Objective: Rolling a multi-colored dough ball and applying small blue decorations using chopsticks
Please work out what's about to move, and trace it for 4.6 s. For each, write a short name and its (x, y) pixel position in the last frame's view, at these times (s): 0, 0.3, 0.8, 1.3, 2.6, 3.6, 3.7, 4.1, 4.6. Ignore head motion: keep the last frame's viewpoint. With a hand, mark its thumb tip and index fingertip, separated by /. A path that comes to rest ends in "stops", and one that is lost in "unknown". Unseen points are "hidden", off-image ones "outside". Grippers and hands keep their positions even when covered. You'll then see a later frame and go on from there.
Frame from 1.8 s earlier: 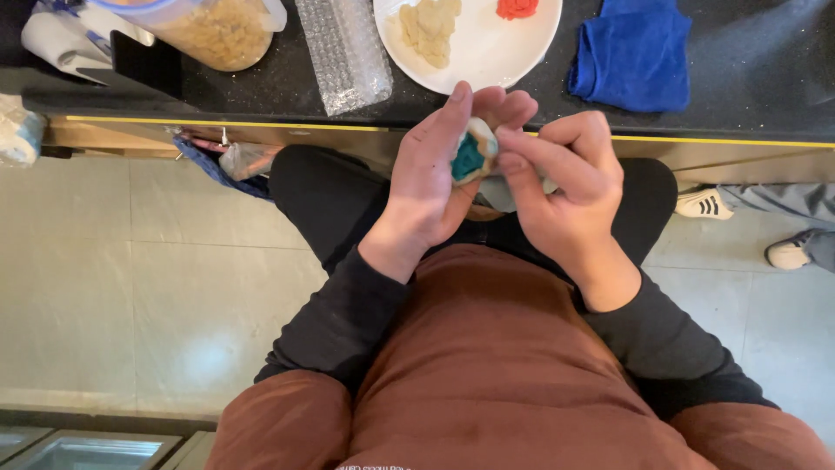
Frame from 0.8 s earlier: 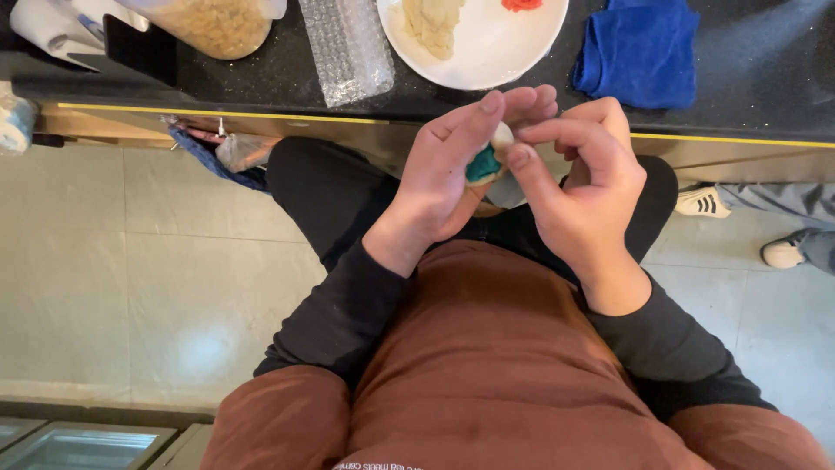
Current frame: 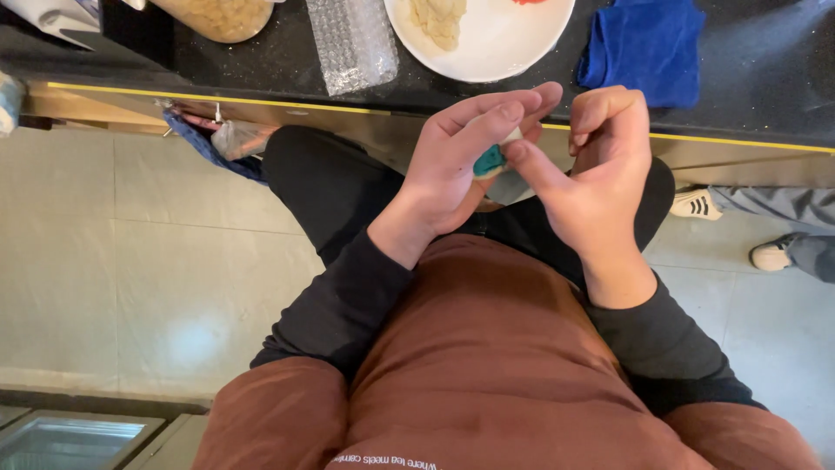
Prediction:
multi-colored dough ball: (494, 151) (491, 149) (493, 134) (491, 135) (503, 142) (506, 125) (511, 124) (521, 124) (503, 143)
left hand: (516, 112)/(540, 102) (508, 104)/(533, 101) (471, 74)/(498, 101) (459, 85)/(492, 108) (492, 99)/(529, 72) (521, 114)/(527, 40) (529, 122)/(539, 42) (528, 129)/(532, 32) (465, 73)/(552, 65)
right hand: (515, 141)/(585, 137) (512, 154)/(581, 137) (497, 152)/(560, 145) (488, 161)/(546, 148) (507, 146)/(535, 113) (532, 128)/(533, 104) (534, 127)/(537, 102) (549, 125)/(539, 103) (492, 192)/(540, 107)

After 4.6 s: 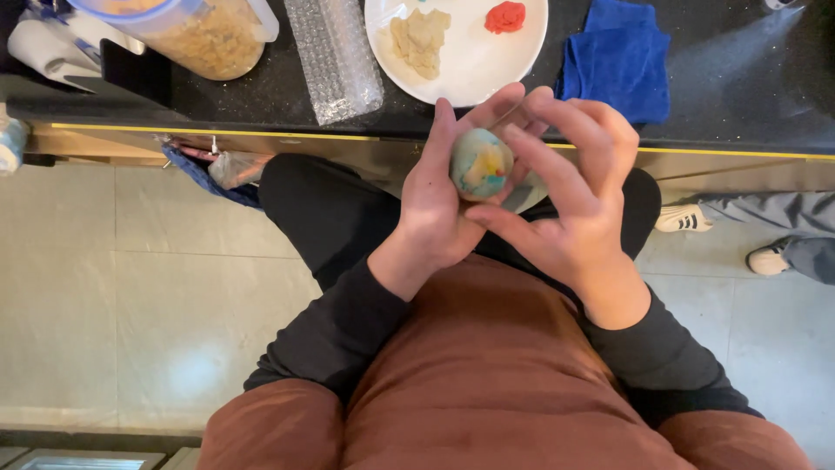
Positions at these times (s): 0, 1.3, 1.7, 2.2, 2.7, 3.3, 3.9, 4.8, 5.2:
multi-colored dough ball: (480, 164) (535, 161) (519, 155) (521, 142) (509, 139) (516, 134) (515, 136) (486, 173) (474, 186)
left hand: (440, 102)/(521, 91) (512, 157)/(540, 80) (507, 173)/(478, 49) (506, 169)/(514, 105) (500, 165)/(507, 106) (506, 165)/(521, 121) (507, 164)/(517, 102) (465, 106)/(513, 103) (416, 113)/(472, 65)
right hand: (471, 211)/(510, 131) (546, 180)/(541, 67) (564, 136)/(524, 74) (554, 135)/(513, 92) (537, 144)/(507, 100) (529, 126)/(507, 101) (525, 117)/(503, 106) (465, 224)/(499, 101) (418, 252)/(413, 136)

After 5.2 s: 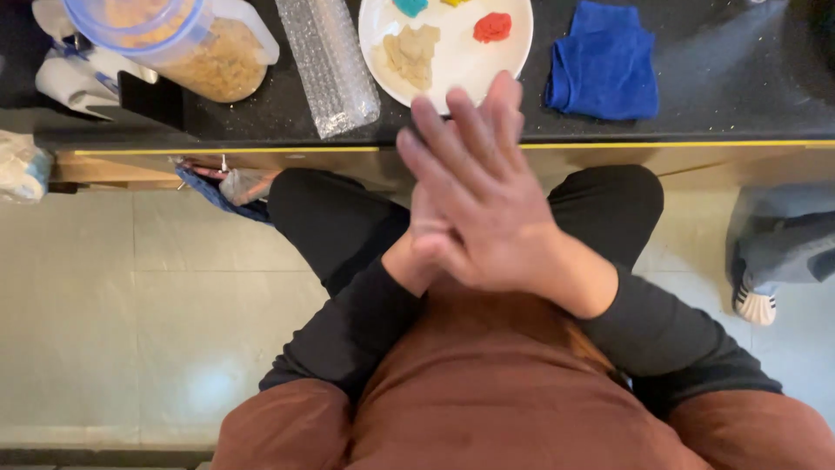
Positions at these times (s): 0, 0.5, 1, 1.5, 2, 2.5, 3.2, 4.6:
multi-colored dough ball: (468, 185) (456, 201) (458, 179) (451, 169) (459, 170) (467, 171) (448, 186) (556, 187)
left hand: (409, 119)/(460, 71) (379, 123)/(438, 64) (436, 144)/(473, 115) (409, 108)/(457, 59) (392, 128)/(437, 76) (390, 114)/(439, 58) (382, 110)/(445, 52) (485, 221)/(526, 111)
right hand: (415, 249)/(405, 140) (428, 234)/(444, 120) (423, 180)/(412, 82) (581, 138)/(575, 47) (367, 279)/(313, 207) (428, 190)/(429, 63) (573, 181)/(564, 62) unknown

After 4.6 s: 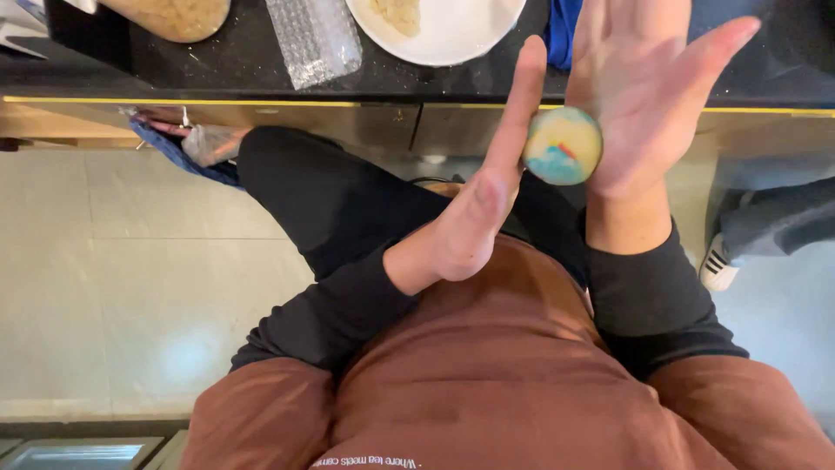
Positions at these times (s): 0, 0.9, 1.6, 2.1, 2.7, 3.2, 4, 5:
multi-colored dough ball: (562, 146) (555, 140) (521, 134) (518, 114) (518, 136) (485, 154) (507, 147) (481, 151)
left hand: (486, 183)/(530, 61) (495, 161)/(500, 54) (416, 93)/outside (443, 53)/(524, 7) (450, 34)/outside (419, 21)/outside (452, 46)/outside (415, 55)/(521, 21)

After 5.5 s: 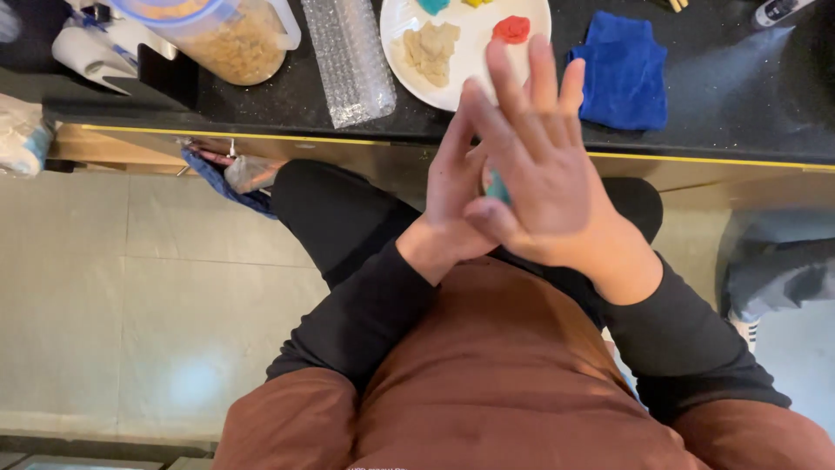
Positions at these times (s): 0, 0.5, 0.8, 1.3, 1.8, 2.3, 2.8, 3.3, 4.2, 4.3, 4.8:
multi-colored dough ball: (497, 185) (496, 165) (488, 172) (493, 199) (524, 192) (530, 155) (550, 121) (494, 141) (539, 128) (549, 131) (478, 154)
left hand: (460, 94)/(543, 66) (435, 79)/(519, 50) (424, 85)/(497, 32) (434, 105)/(495, 48) (479, 101)/(540, 59) (471, 109)/(509, 44) (497, 145)/(504, 75) (398, 114)/(420, 20) (524, 169)/(493, 70) (557, 173)/(522, 81) (435, 121)/(423, 23)
right hand: (470, 210)/(473, 91) (501, 193)/(497, 68) (541, 163)/(610, 44) (466, 250)/(438, 107) (537, 229)/(575, 89) (583, 196)/(583, 73) (640, 61)/outside (555, 166)/(528, 48) (607, 52)/outside (618, 56)/(536, 14) (525, 152)/(501, 64)

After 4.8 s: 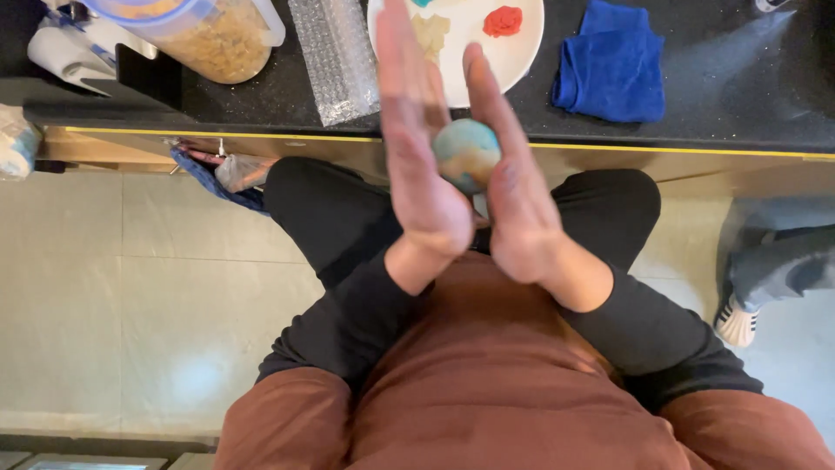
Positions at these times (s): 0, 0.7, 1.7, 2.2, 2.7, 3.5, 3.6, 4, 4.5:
multi-colored dough ball: (466, 155) (486, 159) (479, 134) (547, 138) (454, 135) (518, 115) (529, 108) (533, 108) (474, 115)
left hand: (420, 122)/(406, 19) (422, 137)/(438, 10) (408, 110)/(437, 2) (538, 239)/(505, 96) (321, 26)/outside (453, 77)/(520, 40) (443, 92)/(497, 26) (503, 204)/(497, 76) (440, 146)/(408, 13)
right hand: (514, 153)/(489, 60) (565, 122)/outside (548, 107)/(502, 21) (632, 32)/outside (499, 211)/(504, 87) (672, 104)/(593, 38) (641, 86)/(587, 86) (623, 46)/outside (541, 146)/(504, 39)

